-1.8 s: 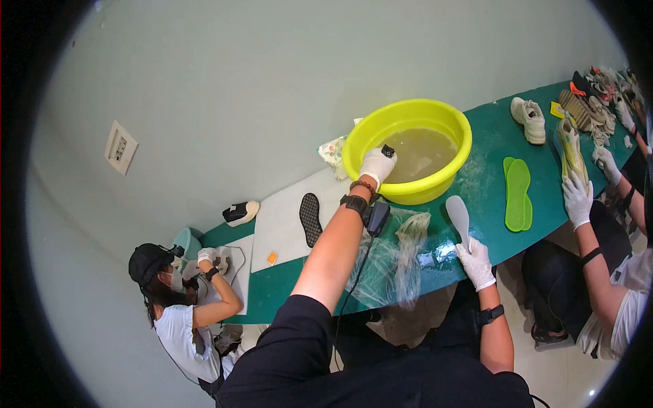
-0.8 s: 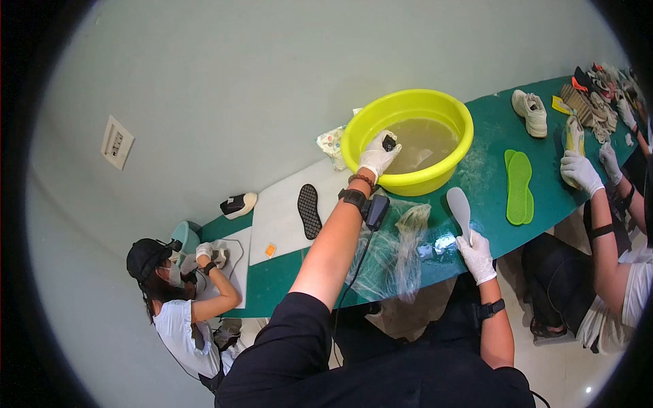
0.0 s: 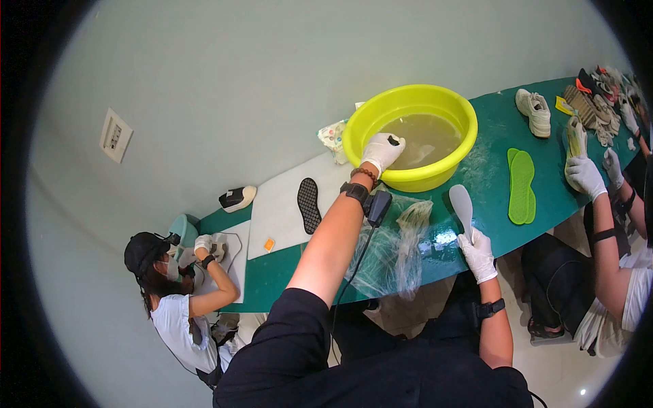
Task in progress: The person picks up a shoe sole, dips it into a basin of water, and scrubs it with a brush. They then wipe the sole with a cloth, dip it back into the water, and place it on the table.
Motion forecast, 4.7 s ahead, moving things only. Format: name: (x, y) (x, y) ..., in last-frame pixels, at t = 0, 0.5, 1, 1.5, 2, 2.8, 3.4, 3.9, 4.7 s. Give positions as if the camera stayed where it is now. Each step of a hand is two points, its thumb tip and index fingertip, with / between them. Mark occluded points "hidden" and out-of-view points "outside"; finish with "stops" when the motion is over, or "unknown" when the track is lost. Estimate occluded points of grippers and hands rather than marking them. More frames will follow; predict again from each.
black patterned insole: (393, 142) (390, 140) (396, 152) (384, 140) (379, 248) (382, 251) (384, 253) (389, 251) (378, 259)
left hand: (404, 141)/(395, 145) (400, 138)/(394, 143) (405, 135)/(397, 137) (369, 126)/(378, 123) (363, 259)/(365, 251) (396, 258)/(392, 234) (400, 243)/(399, 226) (403, 245)/(400, 224) (383, 278)/(378, 262)

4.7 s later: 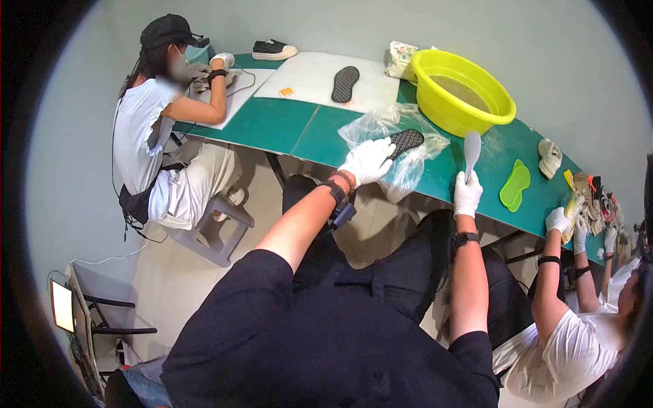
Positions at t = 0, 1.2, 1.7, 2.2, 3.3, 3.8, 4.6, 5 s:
left hand: (390, 162)/(393, 146) (386, 157)/(391, 149) (357, 190)/(359, 190) (348, 161)/(358, 183) (389, 185)/(400, 200) (381, 181)/(388, 195) (372, 173)/(385, 193) (370, 165)/(372, 188)

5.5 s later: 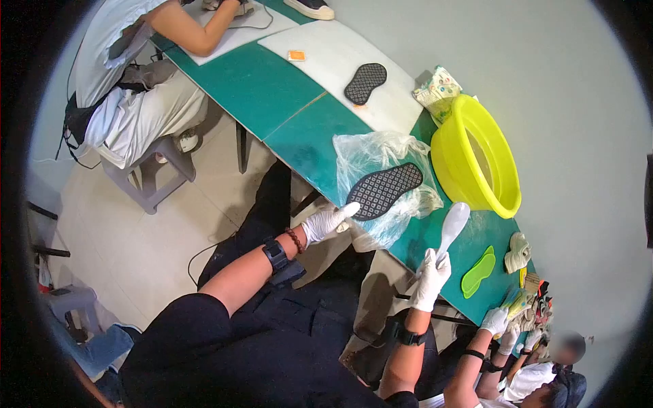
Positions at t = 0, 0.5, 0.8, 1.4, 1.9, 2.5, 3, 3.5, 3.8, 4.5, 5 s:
light gray scrub brush: (450, 231) (372, 211) (380, 210) (380, 211) (376, 214) (400, 190) (374, 203) (369, 200) (368, 195) (393, 177) (367, 193)
left hand: (354, 208)/(356, 213) (354, 208)/(356, 213) (355, 207)/(352, 220) (352, 208)/(356, 210) (352, 207)/(354, 211) (356, 212)/(353, 215) (345, 219)/(352, 208) (353, 219)/(352, 201) (356, 213)/(354, 208) (360, 212)/(356, 205) (355, 215)/(357, 202)
right hand: (430, 250)/(429, 255) (384, 246)/(386, 229) (382, 247)/(381, 236) (389, 251)/(390, 250) (381, 248)/(399, 229) (402, 204)/(400, 181) (381, 226)/(378, 194) (357, 194)/(370, 178) (359, 192)/(370, 176) (386, 172)/(396, 162) (356, 193)/(367, 182)

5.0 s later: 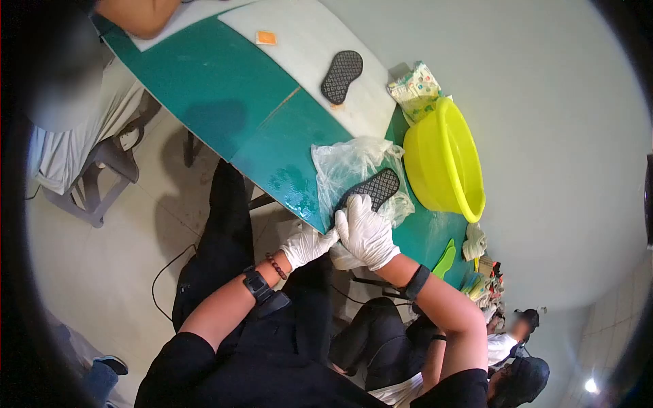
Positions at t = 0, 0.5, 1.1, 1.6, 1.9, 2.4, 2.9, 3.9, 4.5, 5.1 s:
light gray scrub brush: (353, 216) (381, 183) (381, 184) (361, 203) (379, 184) (367, 207) (358, 207) (360, 204) (379, 197) (386, 181)
left hand: (337, 234)/(335, 217) (335, 237)/(341, 217) (334, 234)/(335, 223) (340, 228)/(334, 221) (341, 228)/(333, 215) (333, 234)/(340, 222) (339, 229)/(332, 211) (339, 227)/(334, 215) (341, 232)/(333, 231) (341, 232)/(333, 231)
right hand: (341, 216)/(353, 203) (372, 175)/(383, 172) (375, 175)/(386, 173) (357, 189)/(363, 190) (378, 167)/(384, 172) (366, 192)/(369, 196) (358, 192)/(361, 194) (357, 191)/(366, 195) (382, 179)/(385, 185) (391, 168)/(393, 175)

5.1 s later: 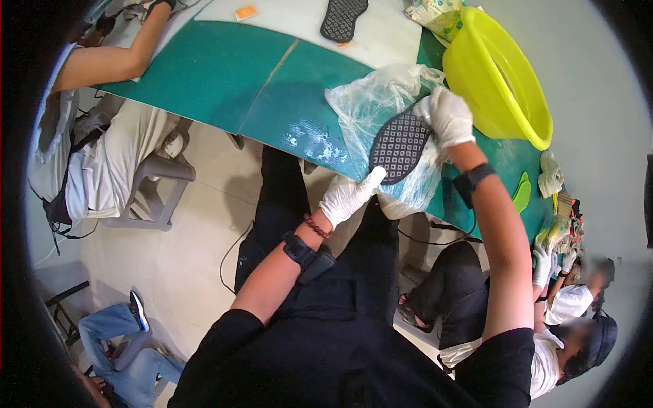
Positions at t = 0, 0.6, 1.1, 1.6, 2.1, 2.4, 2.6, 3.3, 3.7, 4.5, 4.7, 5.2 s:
black patterned insole: (405, 140) (405, 139) (402, 138) (401, 138) (400, 129) (401, 134) (400, 133) (397, 136) (401, 139) (404, 145) (404, 147) (408, 158)
light gray scrub brush: (430, 111) (406, 148) (415, 125) (422, 121) (449, 168) (452, 163) (451, 161) (449, 163) (433, 146) (419, 121) (413, 120) (409, 118)
left hand: (382, 177)/(376, 177) (373, 187)/(383, 169) (378, 177)/(376, 172) (366, 187)/(372, 161) (359, 179)/(364, 153) (360, 178)/(367, 161) (356, 179)/(363, 159) (355, 184)/(361, 169) (358, 197)/(372, 181) (377, 198)/(390, 180) (377, 201)/(390, 184) (379, 209)/(386, 190)
right hand: (430, 95)/(436, 103) (400, 127)/(408, 134) (409, 110)/(420, 114) (419, 106)/(430, 106) (443, 179)/(452, 156) (447, 169)/(464, 150) (446, 168)/(460, 150) (447, 174)/(460, 148) (433, 152)/(438, 125) (413, 105)/(414, 99) (409, 107)/(410, 99) (406, 102)/(406, 100)

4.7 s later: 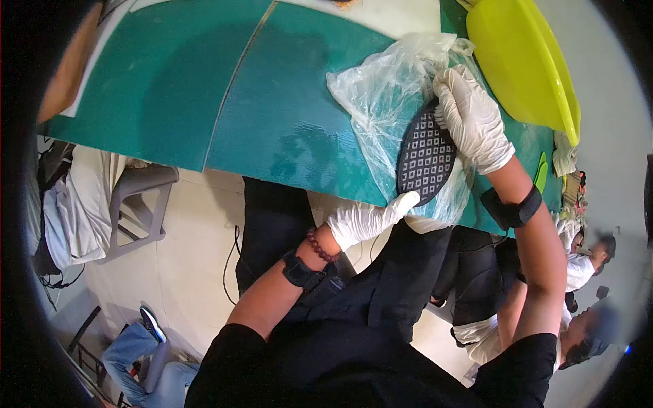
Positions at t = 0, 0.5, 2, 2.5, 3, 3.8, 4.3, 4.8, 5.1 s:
black patterned insole: (431, 143) (433, 153) (405, 120) (426, 128) (425, 128) (436, 127) (431, 132) (431, 130) (427, 133)
light gray scrub brush: (446, 110) (441, 107) (587, 200) (548, 189) (483, 172) (427, 196) (473, 95) (439, 165) (470, 115)
left hand: (397, 211)/(417, 194) (399, 220)/(408, 195) (368, 185)/(380, 183) (389, 181)/(392, 194) (382, 188)/(387, 173) (390, 194)/(394, 179) (388, 197)/(398, 182) (389, 196)/(400, 180) (382, 197)/(393, 175)
right hand: (441, 93)/(440, 80) (436, 85)/(435, 81) (581, 234)/(587, 211) (552, 221)/(550, 197) (493, 207)/(502, 169) (424, 210)/(422, 156) (470, 99)/(475, 66) (442, 182)/(445, 132) (469, 123)/(476, 83)

